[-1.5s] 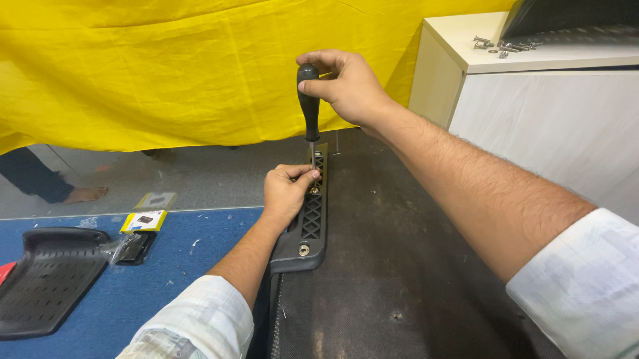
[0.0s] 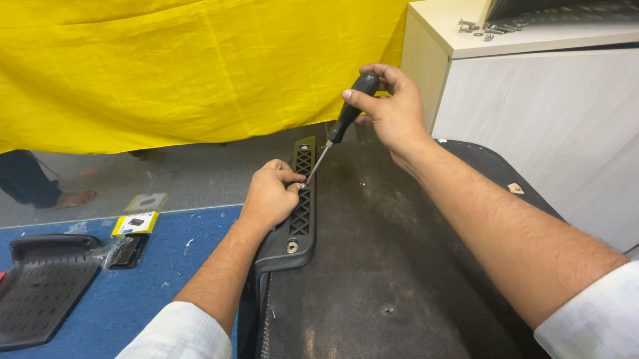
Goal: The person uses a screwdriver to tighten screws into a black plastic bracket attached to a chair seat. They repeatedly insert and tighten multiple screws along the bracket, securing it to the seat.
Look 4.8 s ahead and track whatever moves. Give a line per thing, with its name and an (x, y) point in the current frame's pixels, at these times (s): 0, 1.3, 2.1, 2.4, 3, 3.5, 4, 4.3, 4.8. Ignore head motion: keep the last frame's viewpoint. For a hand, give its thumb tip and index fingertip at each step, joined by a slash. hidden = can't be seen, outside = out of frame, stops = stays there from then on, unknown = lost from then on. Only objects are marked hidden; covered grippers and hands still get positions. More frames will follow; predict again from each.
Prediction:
black-handled screwdriver: (340, 128) (370, 144) (338, 126) (329, 124) (322, 122) (319, 122) (320, 120) (311, 120) (336, 120)
right hand: (348, 94)/(360, 73) (399, 118)/(405, 117) (349, 93)/(357, 77) (337, 90)/(344, 70) (324, 91)/(331, 67) (320, 91)/(323, 63) (323, 92)/(316, 63) (309, 95)/(300, 60) (345, 95)/(354, 66)

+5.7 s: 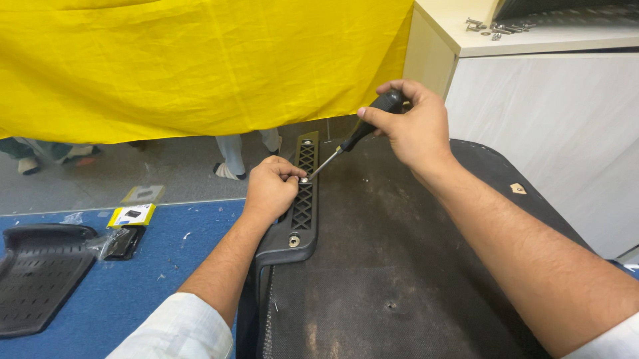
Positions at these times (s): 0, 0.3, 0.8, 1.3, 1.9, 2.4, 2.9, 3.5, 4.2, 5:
black-handled screwdriver: (354, 136) (368, 150) (369, 178) (369, 183) (429, 200) (408, 183) (402, 184) (431, 160) (533, 98) (535, 91)
silver screw: (304, 179) (303, 177) (303, 177) (302, 177) (315, 157) (337, 168) (341, 161) (366, 132) (498, 47) hidden
left hand: (294, 178)/(303, 174) (298, 177)/(303, 173) (298, 177)/(302, 173) (296, 176)/(296, 176) (312, 161)/(311, 159) (329, 169)/(330, 165) (336, 166)/(335, 158) (334, 169)/(329, 156) (298, 157)/(304, 176) (287, 154)/(305, 170)
right hand: (365, 112)/(380, 96) (394, 124)/(401, 122) (404, 168)/(407, 167) (404, 179)/(406, 179) (445, 137)/(440, 144) (354, 150)/(356, 148) (349, 156)/(350, 160) (374, 132)/(379, 133) (501, 50)/(520, 51) (504, 35)/(521, 49)

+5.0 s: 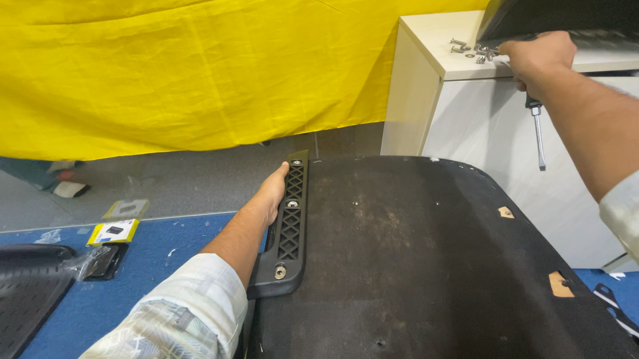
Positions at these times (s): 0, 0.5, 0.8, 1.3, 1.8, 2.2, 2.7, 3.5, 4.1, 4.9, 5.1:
black-handled screwdriver: (533, 104) (443, 147) (399, 181) (338, 118) (322, 111) (324, 114) (323, 115) (318, 112) (310, 114) (292, 119) (301, 116)
left hand: (286, 164)/(304, 180) (302, 166)/(305, 187) (301, 176)/(305, 194) (301, 173)/(269, 156) (302, 168)/(308, 172) (299, 164)/(298, 157) (302, 165)/(297, 159) (299, 162)/(303, 163) (300, 163)/(299, 167) (301, 160)/(308, 162) (300, 160)/(307, 163)
right hand: (502, 49)/(519, 62) (445, 83)/(441, 95) (391, 122)/(390, 133) (339, 85)/(349, 80) (325, 84)/(344, 71) (325, 88)/(345, 74) (321, 89)/(340, 74) (308, 90)/(333, 68) (297, 87)/(316, 65) (274, 106)/(279, 80) (284, 97)/(300, 72)

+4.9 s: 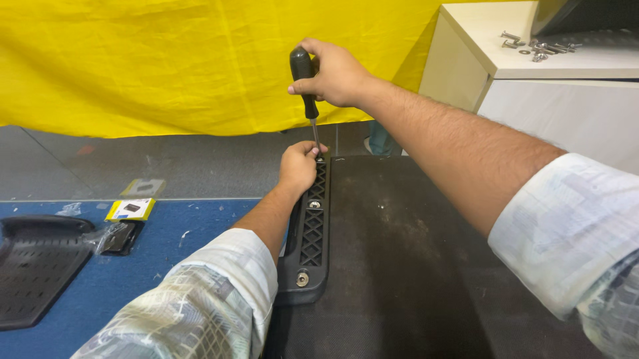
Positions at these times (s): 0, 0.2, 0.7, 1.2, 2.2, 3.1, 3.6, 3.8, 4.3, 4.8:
black-handled screwdriver: (310, 104) (319, 102) (333, 98) (426, 85) (464, 89) (473, 85) (467, 85) (463, 95) (467, 87) (470, 86)
silver screw: (321, 160) (318, 159) (332, 157) (408, 145) (438, 150) (431, 144) (431, 143) (431, 151) (433, 145) (436, 146)
black chair seat with plastic bracket: (429, 277) (429, 277) (441, 279) (521, 299) (555, 319) (548, 307) stops
left hand: (316, 148)/(324, 150) (315, 148)/(322, 151) (328, 145)/(335, 147) (404, 136)/(411, 139) (436, 140)/(443, 144) (424, 133)/(428, 134) (428, 140)/(426, 140) (431, 147)/(426, 146) (430, 142)/(427, 139) (433, 142)/(429, 141)
right hand: (291, 90)/(298, 62) (303, 80)/(320, 54) (317, 65)/(332, 53) (418, 52)/(437, 32) (458, 60)/(481, 36) (481, 44)/(503, 31) (466, 54)/(493, 32) (461, 68)/(483, 52) (469, 46)/(498, 32) (470, 52)/(497, 29)

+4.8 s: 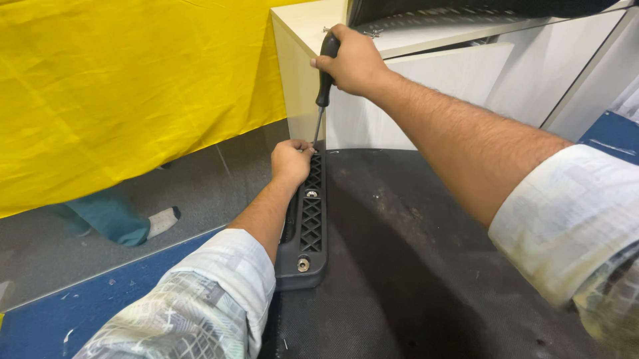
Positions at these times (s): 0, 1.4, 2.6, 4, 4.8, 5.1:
left hand: (312, 148)/(309, 148) (309, 139)/(321, 144) stops
right hand: (313, 64)/(330, 43) (309, 61)/(326, 39) (312, 59)/(348, 68) (314, 58)/(338, 60) (305, 69)/(317, 52) (307, 69)/(330, 56)

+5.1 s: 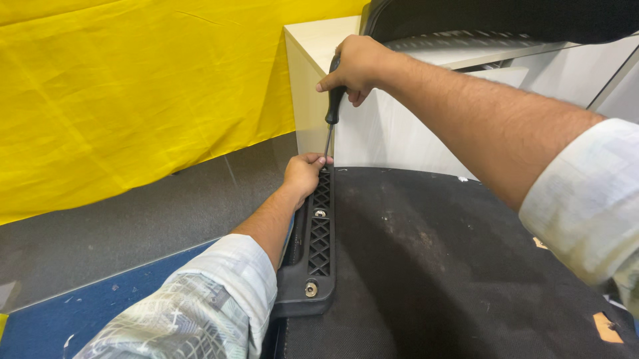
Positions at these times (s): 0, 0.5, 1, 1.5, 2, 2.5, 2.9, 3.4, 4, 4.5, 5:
right hand: (322, 90)/(346, 77) (315, 90)/(331, 71) (316, 85)/(317, 72) (324, 82)/(318, 51) (319, 79)/(344, 71) (321, 88)/(333, 81) (319, 85)/(357, 87) (323, 92)/(334, 70) (324, 96)/(323, 89) (314, 91)/(337, 88) (322, 95)/(333, 69)

